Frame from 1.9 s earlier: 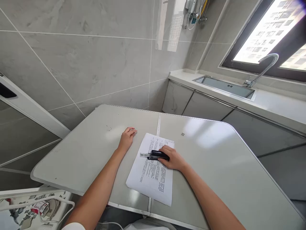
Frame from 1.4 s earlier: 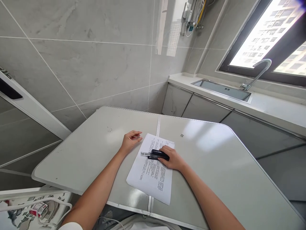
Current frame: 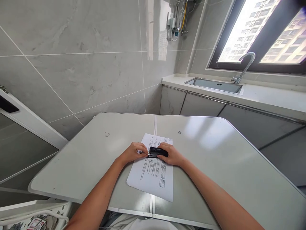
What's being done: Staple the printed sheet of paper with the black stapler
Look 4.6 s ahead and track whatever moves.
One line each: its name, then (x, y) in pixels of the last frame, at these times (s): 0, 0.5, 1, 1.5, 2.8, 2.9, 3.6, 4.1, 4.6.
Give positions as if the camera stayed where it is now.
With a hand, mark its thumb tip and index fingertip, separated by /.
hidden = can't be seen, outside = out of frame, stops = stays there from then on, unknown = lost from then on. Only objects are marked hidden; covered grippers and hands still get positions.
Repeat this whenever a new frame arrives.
left hand: (148, 157)/(148, 157) (144, 143)/(147, 140) (144, 143)/(146, 139) (148, 152)/(148, 146) (148, 151)/(148, 150) (149, 152)/(148, 150) (149, 152)/(148, 151) (147, 153)/(147, 151) (145, 152)/(147, 150)

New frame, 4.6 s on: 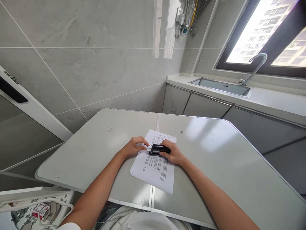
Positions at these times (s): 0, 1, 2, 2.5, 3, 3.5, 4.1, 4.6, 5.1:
black stapler: (160, 150) (182, 161) (183, 160) (183, 160) (183, 160) (169, 157) (157, 156) (154, 158) (133, 152)
printed sheet of paper: (155, 160) (182, 171) (183, 170) (183, 170) (183, 169) (170, 165) (158, 164) (155, 165) (131, 160)
left hand: (147, 148)/(149, 146) (146, 141)/(147, 142) (138, 133)/(138, 136) (138, 133)/(138, 137) (139, 134)/(139, 137) (139, 134)/(139, 137) (138, 133)/(138, 137) (138, 133)/(138, 137) (124, 127)/(124, 129)
right hand: (159, 153)/(159, 149) (184, 167)/(182, 161) (202, 141)/(204, 146) (189, 141)/(188, 143) (180, 143)/(182, 132) (166, 140)/(167, 130) (154, 140)/(156, 131) (152, 140)/(151, 132) (137, 135)/(141, 128)

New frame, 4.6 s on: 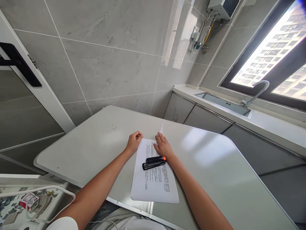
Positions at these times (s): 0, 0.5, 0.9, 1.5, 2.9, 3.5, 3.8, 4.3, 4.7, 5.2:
black stapler: (154, 163) (134, 154) (132, 152) (132, 152) (156, 161) (155, 160) (158, 157) stops
printed sheet of paper: (154, 171) (131, 161) (130, 158) (130, 159) (156, 169) stops
left hand: (143, 136)/(142, 139) (130, 127)/(130, 129) (127, 130)/(127, 132) (131, 134)/(133, 131) (136, 133)/(136, 136) (144, 164)/(148, 153) (145, 162)/(148, 153) (147, 160)/(148, 156) stops
right hand: (154, 144)/(155, 136) (140, 137)/(144, 131) (152, 138)/(150, 136) (148, 144)/(150, 137) (170, 158)/(168, 160) (159, 164)/(158, 155) (161, 160)/(162, 155) (174, 153)/(171, 161) (173, 154)/(173, 163) (173, 156)/(173, 165)

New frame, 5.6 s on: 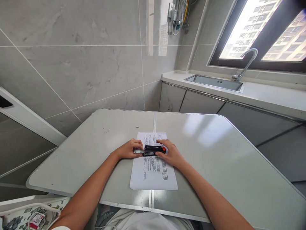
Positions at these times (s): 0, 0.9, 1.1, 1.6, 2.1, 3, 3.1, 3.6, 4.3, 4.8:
left hand: (142, 157)/(143, 152) (142, 145)/(144, 145) (141, 146)/(144, 144) (136, 137)/(139, 136) (141, 154)/(145, 146) (136, 136)/(138, 138) (136, 136)/(137, 138) (134, 129)/(136, 125) (132, 135)/(135, 136) (142, 147)/(146, 147)
right hand: (158, 151)/(156, 143) (156, 158)/(147, 158) (159, 154)/(149, 153) (157, 154)/(157, 150) (151, 159)/(148, 151) (177, 139)/(172, 136) (179, 138)/(175, 136) (178, 141)/(172, 135) (179, 140)/(173, 133) (175, 141)/(169, 137)

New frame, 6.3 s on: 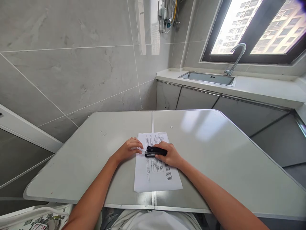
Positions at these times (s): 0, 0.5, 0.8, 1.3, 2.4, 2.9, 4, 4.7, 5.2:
black stapler: (156, 151) (156, 149) (178, 132) (172, 140) (173, 139) (171, 138) (170, 140) (169, 140) (175, 134)
printed sheet of paper: (156, 162) (156, 162) (156, 162) (156, 162) (154, 171) stops
left hand: (142, 152)/(142, 150) (144, 147)/(146, 141) (146, 152)/(149, 142) (146, 152)/(149, 143) (147, 159)/(151, 149) (148, 160)/(152, 149) (149, 160)/(152, 149) (149, 160)/(151, 149) (146, 157)/(149, 147)
right hand: (155, 155)/(152, 148) (154, 151)/(154, 144) (176, 134)/(178, 129) (173, 142)/(170, 137) (173, 139)/(166, 134) (172, 139)/(166, 134) (171, 139)/(164, 137) (171, 142)/(163, 139) (179, 136)/(176, 128)

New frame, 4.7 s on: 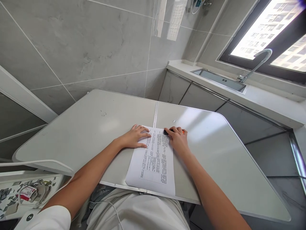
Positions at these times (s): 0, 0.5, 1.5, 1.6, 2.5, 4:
black stapler: (170, 133) (177, 128) (175, 145) stops
printed sheet of paper: (153, 159) (153, 159) (174, 157) (175, 157) (175, 157) (176, 155)
left hand: (147, 148)/(151, 138) (145, 145)/(149, 135) (136, 126)/(140, 127) (136, 125)/(140, 127) (137, 128)/(140, 128) (138, 127)/(140, 127)
right hand: (172, 135)/(164, 130) (181, 130)/(180, 122) (177, 151)/(174, 145) (177, 152)/(174, 145) (176, 155)/(171, 142) (176, 152)/(172, 142)

